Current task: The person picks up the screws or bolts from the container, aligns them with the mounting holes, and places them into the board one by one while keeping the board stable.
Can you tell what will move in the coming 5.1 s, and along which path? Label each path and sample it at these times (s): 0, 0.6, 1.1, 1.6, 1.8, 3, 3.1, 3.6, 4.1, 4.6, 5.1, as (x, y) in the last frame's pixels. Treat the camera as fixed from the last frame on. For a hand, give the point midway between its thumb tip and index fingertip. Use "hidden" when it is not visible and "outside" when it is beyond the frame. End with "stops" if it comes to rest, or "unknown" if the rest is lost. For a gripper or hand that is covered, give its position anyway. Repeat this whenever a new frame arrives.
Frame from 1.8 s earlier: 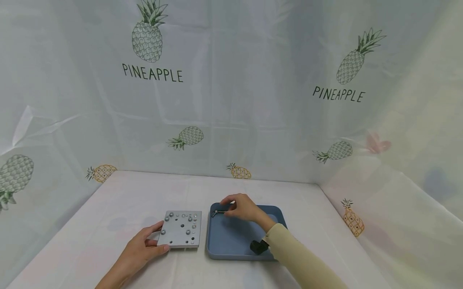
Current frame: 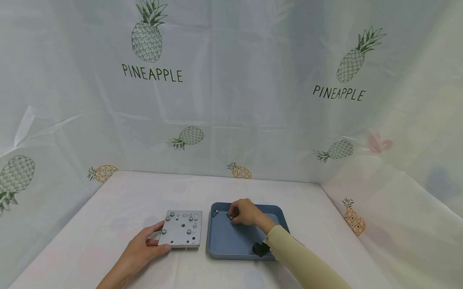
silver bolt: (229, 216) (230, 215) (229, 217) (227, 217) (226, 216) (207, 223) (206, 224) (198, 228) (194, 233) stops
right hand: (232, 223) (233, 221) (233, 220) (229, 219) (228, 217) (207, 226) (205, 227) (198, 231) (193, 235) (191, 239) (192, 239)

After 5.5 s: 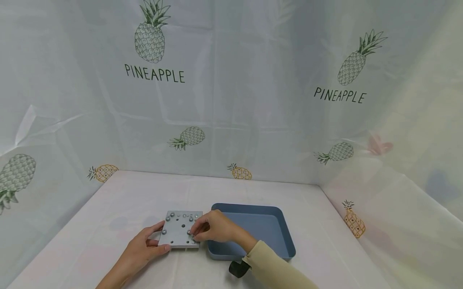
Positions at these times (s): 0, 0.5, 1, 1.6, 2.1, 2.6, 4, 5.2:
silver bolt: (216, 214) (216, 214) (216, 214) (217, 215) (220, 218) (221, 220) (215, 217) (192, 218)
right hand: (192, 242) (208, 219) (218, 215) (217, 220) (221, 224) (222, 225) (215, 221) (192, 221)

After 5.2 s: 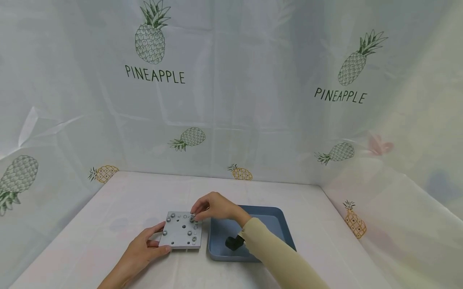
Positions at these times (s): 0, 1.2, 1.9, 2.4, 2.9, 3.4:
silver bolt: (192, 218) (184, 223) stops
right hand: (193, 221) (183, 226) (182, 228) (182, 230) (182, 231) (185, 226)

